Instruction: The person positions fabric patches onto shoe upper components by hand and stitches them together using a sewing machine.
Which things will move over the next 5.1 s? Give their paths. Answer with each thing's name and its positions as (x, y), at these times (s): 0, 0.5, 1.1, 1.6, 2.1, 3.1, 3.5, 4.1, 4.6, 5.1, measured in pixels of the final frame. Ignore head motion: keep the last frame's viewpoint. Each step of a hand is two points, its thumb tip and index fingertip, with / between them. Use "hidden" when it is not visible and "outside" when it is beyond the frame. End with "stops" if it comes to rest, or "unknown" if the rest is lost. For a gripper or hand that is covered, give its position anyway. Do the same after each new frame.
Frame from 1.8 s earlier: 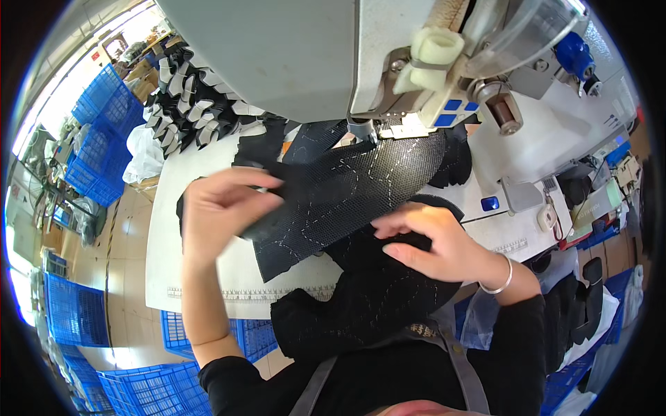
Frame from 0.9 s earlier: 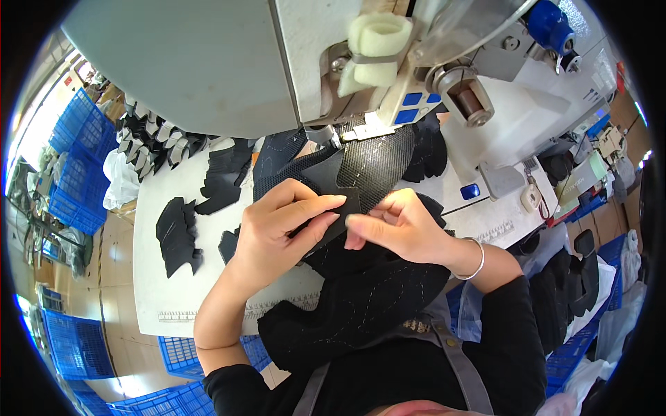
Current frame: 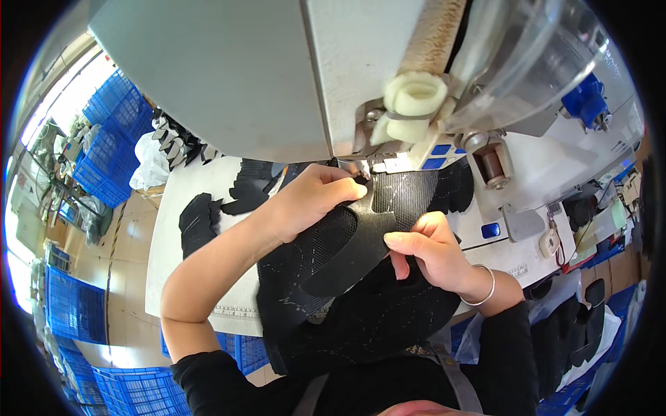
black mesh shoe upper: (390, 198) (385, 196) (339, 210) (348, 197) (355, 183) (386, 188) (377, 180) (359, 180) hidden hidden
curved black fabric patch: (363, 234) (375, 227) (363, 207) (365, 206) (368, 189) (358, 177) (350, 179) (349, 181) hidden hidden
left hand: (363, 186)/(360, 202) (361, 191)/(365, 187) (351, 188)/(342, 176) (255, 259)/(253, 197) (339, 251)/(359, 218) (331, 188)/(346, 186) (319, 186)/(330, 172) (335, 219)/(357, 200) (317, 175)/(330, 165) (312, 176)/(316, 167)
right hand: (386, 239)/(384, 261) (398, 215)/(402, 237) (390, 196)/(394, 222) (389, 202)/(386, 222) (382, 204)/(379, 225) (400, 216)/(401, 209) (398, 212)/(389, 198) (401, 213)/(392, 196) (412, 147)/(417, 139) (417, 199)/(433, 177)

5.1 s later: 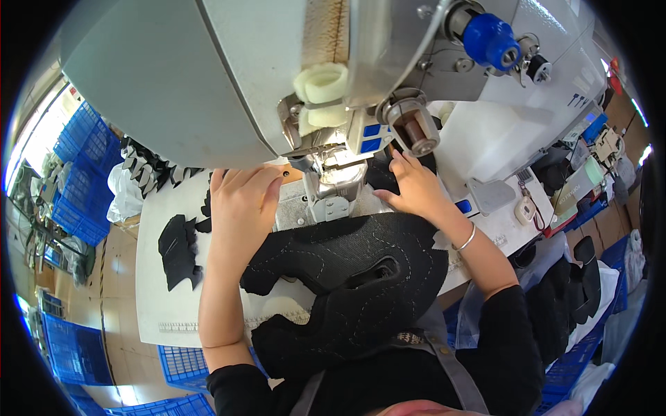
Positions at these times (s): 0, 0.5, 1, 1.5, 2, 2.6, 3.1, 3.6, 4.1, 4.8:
black mesh shoe upper: (380, 276) (359, 280) (332, 284) (340, 287) (353, 262) (336, 236) (347, 228) (334, 217) (288, 240) (328, 232)
notched black fabric patch: (179, 255) (180, 261) (185, 273) (328, 248) (334, 229) (309, 192) (303, 179) (309, 187) (297, 191) (319, 181)
left hand: (275, 182)/(277, 172) (185, 288)/(173, 274) (178, 269)/(182, 265) (321, 243)/(313, 221) (316, 224)/(312, 204) (303, 176)/(299, 158) (300, 224)/(318, 203) (290, 212)/(306, 192) (291, 237)/(284, 181) (299, 254)/(281, 199)
right hand: (384, 190)/(397, 166) (393, 253)/(380, 215) (389, 239)/(387, 213) (364, 235)/(361, 223) (359, 218)/(355, 209) (354, 182)/(349, 156) (350, 188)/(355, 168) (375, 204)/(372, 176) (378, 188)/(361, 175) (375, 184)/(363, 173)

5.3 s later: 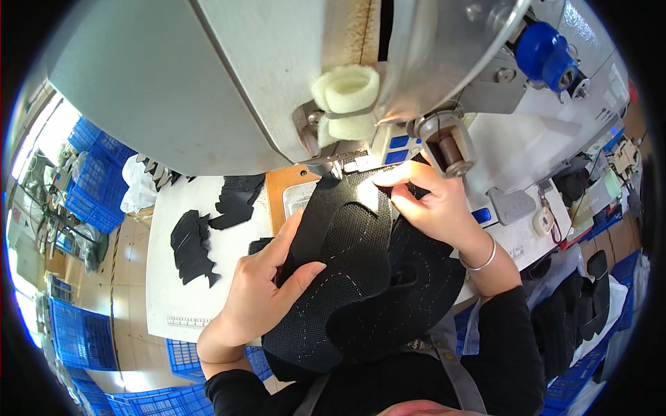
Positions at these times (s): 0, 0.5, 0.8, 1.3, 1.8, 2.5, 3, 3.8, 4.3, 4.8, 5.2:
black mesh shoe upper: (351, 255) (346, 240) (336, 223) (354, 189) (377, 189) (377, 185) (374, 189) (368, 199) (372, 204) (372, 214) (337, 238)
notched black fabric patch: (339, 193) (326, 189) (306, 179) (289, 177) (289, 173) (290, 168) (285, 173) hidden hidden hidden hidden
left hand: (320, 269)/(296, 208) (306, 249)/(287, 194) (284, 234)/(277, 206) (312, 223)/(333, 194) (314, 200)/(321, 185) (142, 188)/(127, 176) (132, 179)/(131, 181) (324, 208)/(347, 184) (325, 209)/(338, 190) (317, 190)/(314, 179) (308, 210)/(312, 213)
right hand: (393, 192)/(384, 184) (385, 188)/(375, 178) (384, 198)/(375, 184) (359, 216)/(357, 204) (339, 225)/(341, 200) (346, 203)/(334, 186) (352, 223)/(341, 196) (380, 222)/(381, 220) (367, 230)/(367, 234) (378, 208)/(362, 197) (378, 222)/(368, 212)

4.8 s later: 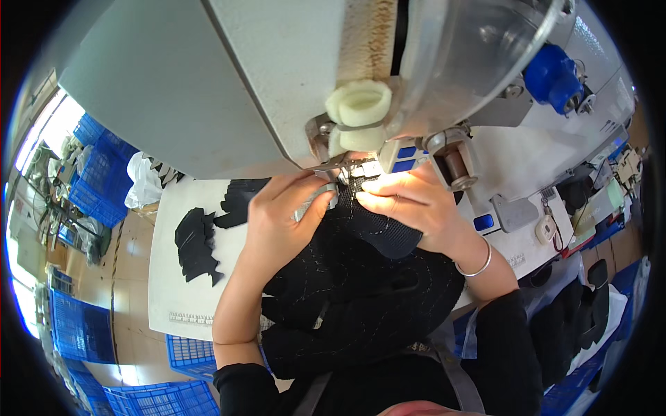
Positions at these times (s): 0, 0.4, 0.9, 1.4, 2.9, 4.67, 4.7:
black mesh shoe upper: (375, 218) (340, 242) (343, 221) (338, 217) (359, 213) (387, 207) (387, 206)
curved black fabric patch: (237, 208) (243, 202) (247, 197) (211, 187) (113, 214) (350, 226) (350, 225)
left hand: (322, 194)/(319, 183) (312, 213)/(316, 216) (251, 222)/(240, 208) (215, 194)/(207, 193) (114, 213)/(84, 211) (357, 258)/(369, 239) (356, 258)/(368, 239)
right hand: (381, 213)/(366, 202) (381, 227)/(371, 217) (404, 213)/(376, 193) (412, 231)/(388, 211) (412, 235)/(403, 249) (374, 270)/(377, 275) (373, 270)/(377, 275)

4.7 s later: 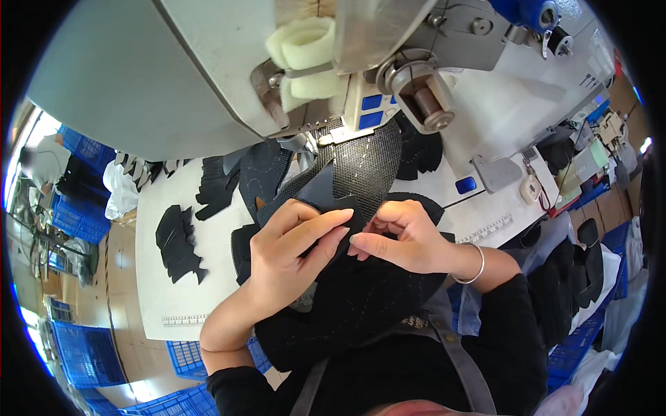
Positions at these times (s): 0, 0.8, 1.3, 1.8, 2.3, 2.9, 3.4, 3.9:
black mesh shoe upper: (364, 175) (356, 178) (344, 178) (344, 170) (306, 195) (287, 185) (318, 169) (332, 166)
curved black fabric patch: (326, 196) (330, 220) (317, 214) (338, 209) (332, 188) (321, 185) (308, 164) (307, 164)
left hand: (338, 232)/(348, 210) (325, 184)/(305, 192) (312, 169)/(317, 171) (325, 179)/(324, 171) (316, 162)/(309, 160) (226, 205)/(209, 196) (315, 211)/(327, 179) (291, 180)/(304, 174)
right hand: (357, 243)/(362, 248) (353, 225)/(360, 247) (337, 225)/(332, 245) (360, 192)/(361, 215) (355, 168)/(359, 192) (346, 180)/(355, 206) (375, 186)/(370, 178) (368, 189)/(356, 174)

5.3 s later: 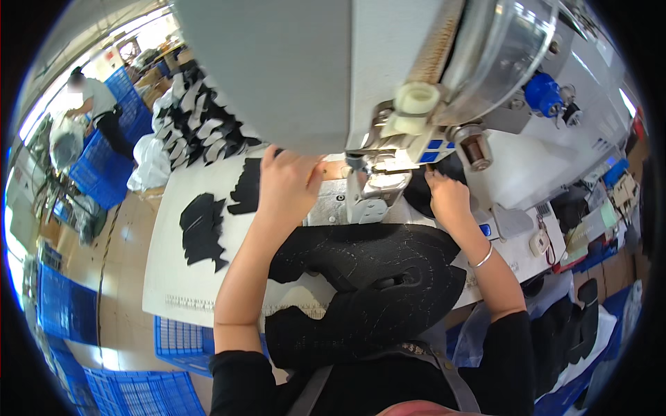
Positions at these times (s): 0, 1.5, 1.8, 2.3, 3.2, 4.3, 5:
black mesh shoe upper: (395, 283) (380, 266) (374, 274) (376, 268) (369, 247) (347, 241) (359, 248)
notched black fabric patch: (203, 235) (293, 229) (364, 238) (358, 218) (343, 189) (353, 190) (360, 194)
left hand: (314, 166)/(316, 160) (290, 232)/(291, 227) (347, 229)/(339, 224) (346, 204)/(351, 188) (332, 211)/(345, 188) (332, 219)/(332, 172) (350, 251)/(328, 194)
right hand: (434, 194)/(429, 174) (411, 237)/(406, 224) (386, 236)/(382, 222) (393, 215)/(389, 193) (390, 191)/(388, 173) (405, 205)/(396, 196) (412, 188)/(402, 182)

